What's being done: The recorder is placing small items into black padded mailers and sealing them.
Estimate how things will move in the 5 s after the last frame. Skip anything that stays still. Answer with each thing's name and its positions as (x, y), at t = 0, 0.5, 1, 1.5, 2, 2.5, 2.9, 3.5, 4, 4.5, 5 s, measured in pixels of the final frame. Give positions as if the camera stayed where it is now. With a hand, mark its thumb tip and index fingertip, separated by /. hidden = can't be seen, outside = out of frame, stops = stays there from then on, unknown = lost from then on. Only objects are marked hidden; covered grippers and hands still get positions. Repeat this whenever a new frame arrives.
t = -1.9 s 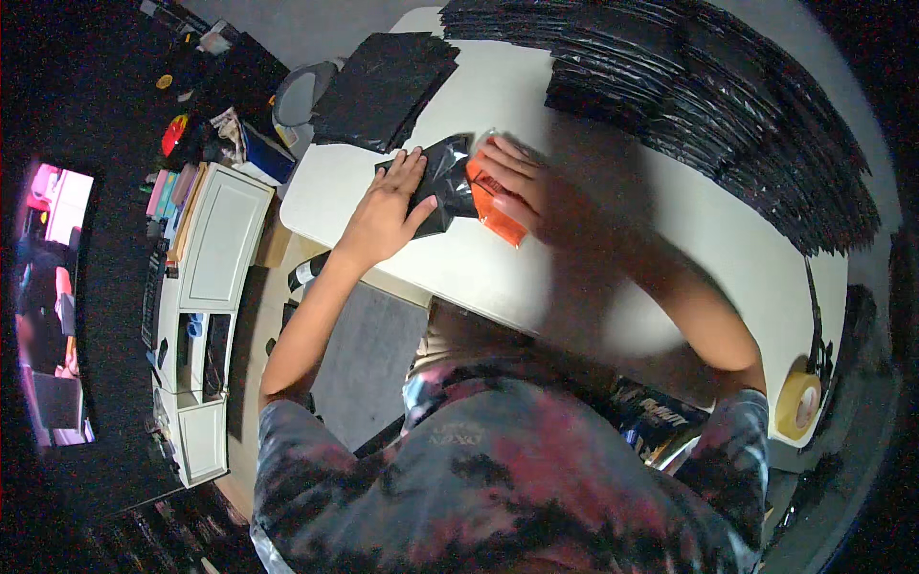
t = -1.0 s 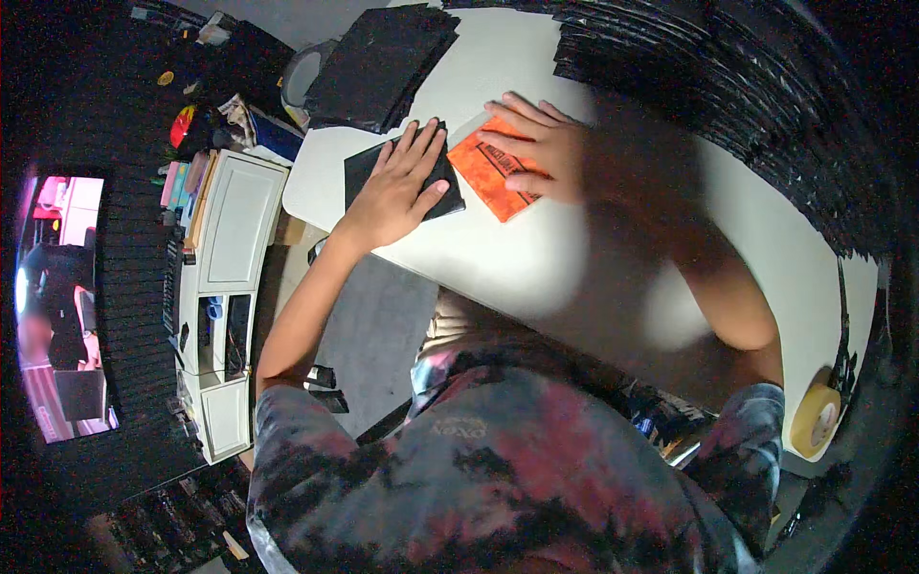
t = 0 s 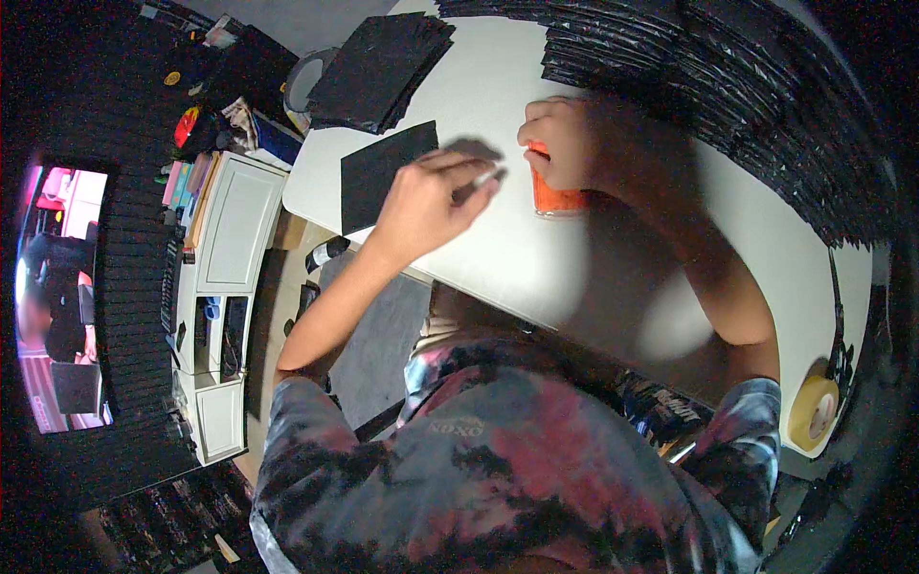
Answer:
black plastic mailer: (388, 175) (388, 175) (388, 175) (388, 175) (388, 175) (388, 175) (395, 171) (392, 183) (409, 172) (410, 164) (436, 161)
orange item in clear plastic sleeve: (557, 175) (514, 159) (507, 145) (501, 140) (506, 140) (492, 127) (508, 111) (509, 120) (494, 119) (479, 144) (499, 147)
left hand: (492, 190)/(487, 168) (490, 217)/(492, 172) (479, 177)/(475, 152) (476, 148)/(465, 136) (479, 156)/(462, 133) (450, 115)/(463, 106) (425, 161)/(426, 147) (420, 192)/(428, 175) (415, 160)/(414, 147) (407, 131)/(409, 123) (444, 124)/(447, 114)
right hand: (532, 147)/(533, 142) (543, 201)/(538, 167) (534, 187)/(525, 150) (535, 130)/(537, 123) (535, 128)/(537, 119) (527, 123)/(521, 101) (542, 117)/(544, 111) (544, 122)/(547, 108) (531, 122)/(534, 111) (518, 146)/(513, 126) (514, 152)/(506, 127)

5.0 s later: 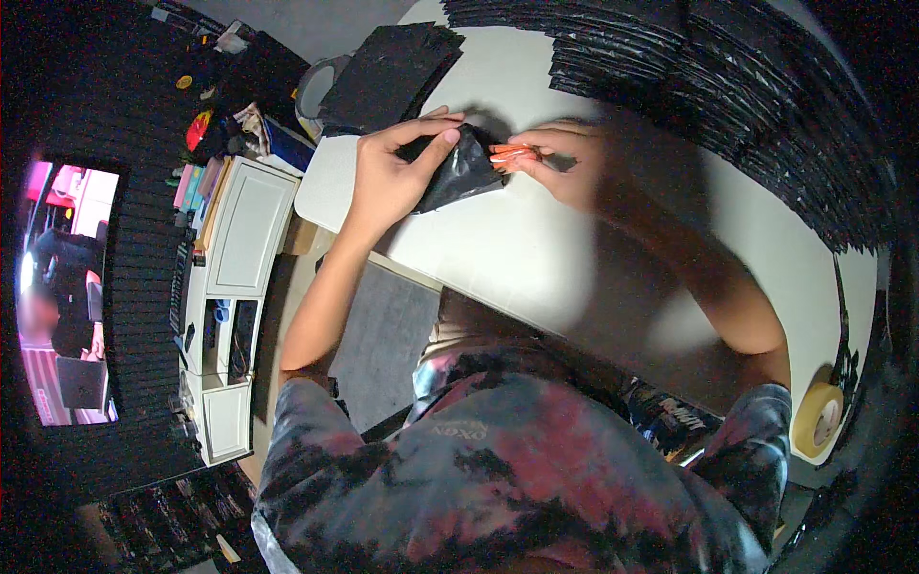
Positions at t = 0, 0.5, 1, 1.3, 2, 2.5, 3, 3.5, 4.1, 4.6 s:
black plastic mailer: (448, 169) (469, 174) (472, 178) (458, 111) (392, 106) (404, 95) (401, 111) (426, 122) (432, 120) (480, 174)
orange item in clear plastic sleeve: (508, 156) (525, 161) (523, 149) (449, 55) (391, 62) (395, 58) hidden hidden hidden hidden
left hand: (455, 133)/(458, 124) (470, 131)/(469, 118) (504, 144)/(491, 119) (443, 86)/(403, 78) (392, 82)/(373, 60) (392, 80)/(377, 62) (384, 78)/(377, 53) (404, 110)/(378, 60) (423, 150)/(427, 114) (487, 189)/(466, 143)
right hand: (523, 162)/(516, 137) (541, 190)/(508, 114) (529, 189)/(512, 97) (504, 125)/(505, 37) (434, 74)/(429, 39) (442, 62)/(440, 22) (429, 69)/(433, 59) (449, 73)/(449, 66) (479, 48)/(474, 34) (495, 197)/(477, 136)

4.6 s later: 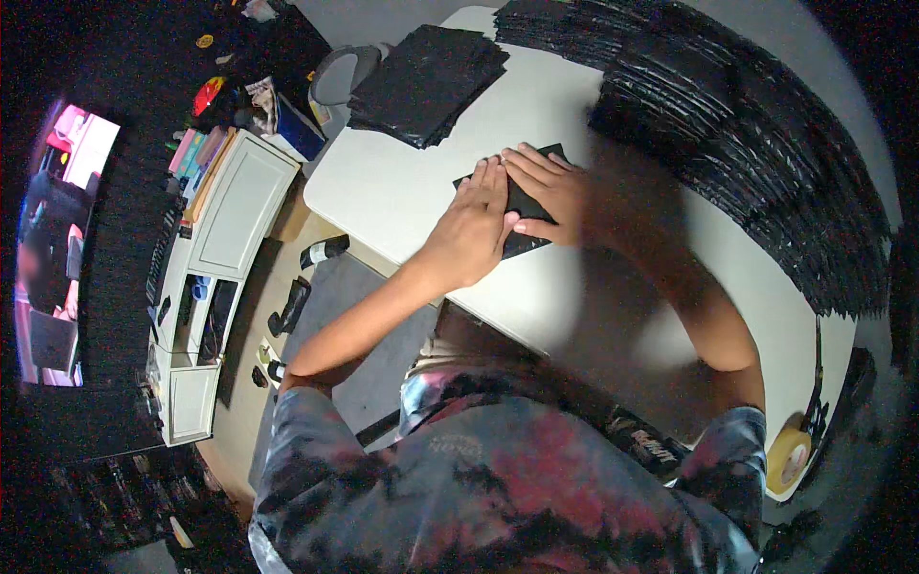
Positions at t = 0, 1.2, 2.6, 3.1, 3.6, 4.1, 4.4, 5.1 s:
black plastic mailer: (517, 202) (537, 196) (460, 146) (470, 138) (486, 141) (493, 179) stops
left hand: (510, 215)/(497, 164) (552, 218)/(520, 155) (410, 113)/(413, 120) (425, 113)/(423, 126) (432, 117)/(416, 132) (450, 226)/(449, 213) (469, 227)/(474, 184) (474, 204)/(478, 167)
right hand: (516, 223)/(508, 159) (581, 155)/(570, 126) (492, 106)/(509, 104) (505, 112)/(550, 125) (522, 103)/(549, 110) (549, 219)/(536, 209) (542, 207)/(547, 199) (514, 186)/(511, 148)

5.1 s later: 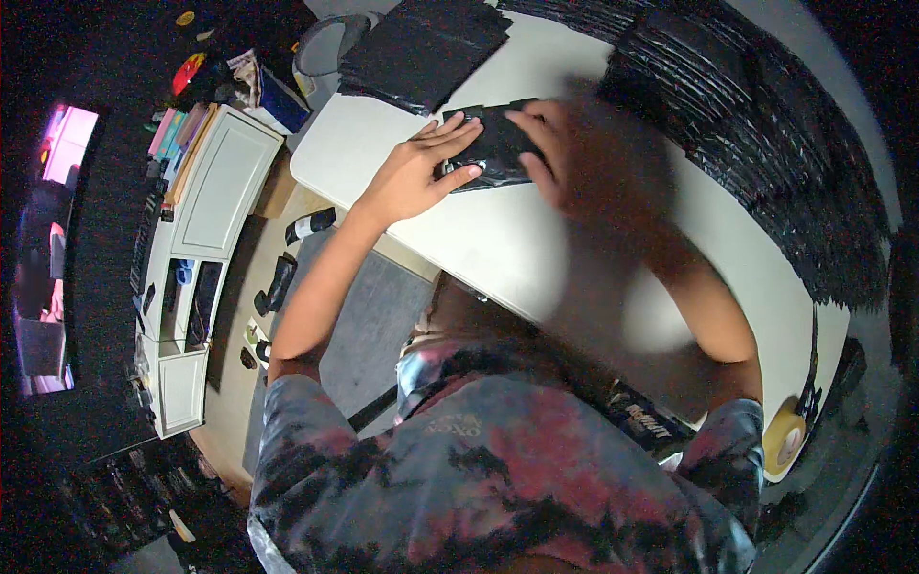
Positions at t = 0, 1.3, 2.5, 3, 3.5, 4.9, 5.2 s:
left hand: (477, 173)/(481, 136) (475, 176)/(477, 158) (466, 162)/(473, 143) (460, 160)/(470, 130) (461, 160)/(473, 132) (449, 271)/(452, 279) (461, 280)/(453, 280)
right hand: (520, 155)/(518, 116) (499, 165)/(488, 124) (506, 165)/(493, 124) (511, 162)/(495, 124) (528, 161)/(508, 128) (547, 158)/(527, 131) (538, 157)/(518, 132)

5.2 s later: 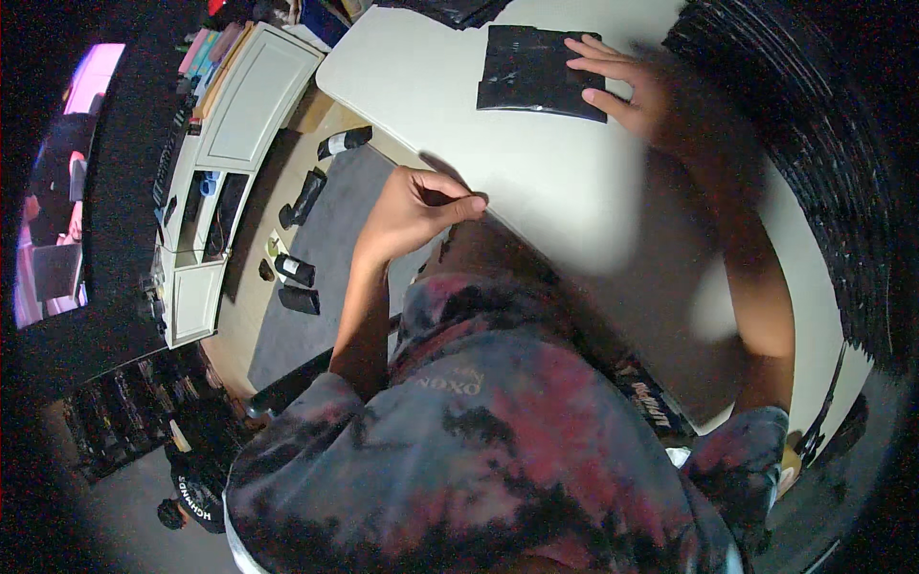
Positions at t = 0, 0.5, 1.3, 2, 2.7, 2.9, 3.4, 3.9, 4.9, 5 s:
strip of clear tape: (497, 217) (540, 31) (549, 34) (553, 33) (542, 55) (542, 54) (542, 61) (545, 70) hidden hidden
left hand: (482, 207)/(474, 207) (523, 85)/(515, 32) (528, 91)/(524, 36) (527, 87)/(526, 26) (514, 83)/(522, 57) (513, 85)/(523, 40) (512, 86)/(526, 37) (512, 88)/(526, 70) (508, 92)/(522, 84) (507, 93)/(520, 84)
right hand: (588, 92)/(569, 62) (586, 94)/(567, 65) (572, 54)/(571, 36) (583, 32)/(585, 25) (561, 73)/(555, 72) (564, 76)/(559, 76) (569, 87)/(566, 83) (565, 84)/(563, 84) (567, 78)/(565, 38) (541, 95)/(538, 44)

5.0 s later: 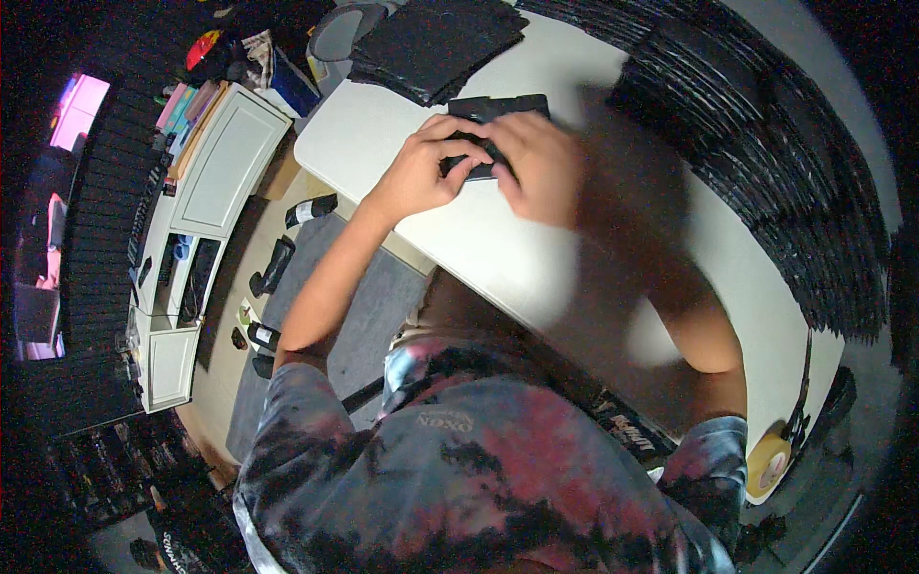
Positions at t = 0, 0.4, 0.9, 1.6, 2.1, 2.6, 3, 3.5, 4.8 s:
black plastic mailer: (500, 138) (501, 137) (507, 131) (545, 163) (539, 166) (520, 161) (522, 158) (523, 164) (516, 98)
left hand: (471, 166)/(483, 156) (476, 165)/(481, 144) (466, 170)/(463, 160) (506, 159)/(517, 119) (514, 184)/(516, 131) (489, 137)/(505, 100) (530, 171)/(518, 114) (533, 174)/(518, 113) (476, 54)/(480, 46)
right hand: (502, 166)/(498, 118) (488, 202)/(499, 137) (541, 177)/(531, 157) (530, 164)/(535, 117) (529, 191)/(535, 131) (515, 186)/(545, 138) (511, 207)/(533, 132) (514, 207)/(538, 131) (609, 155)/(600, 103)

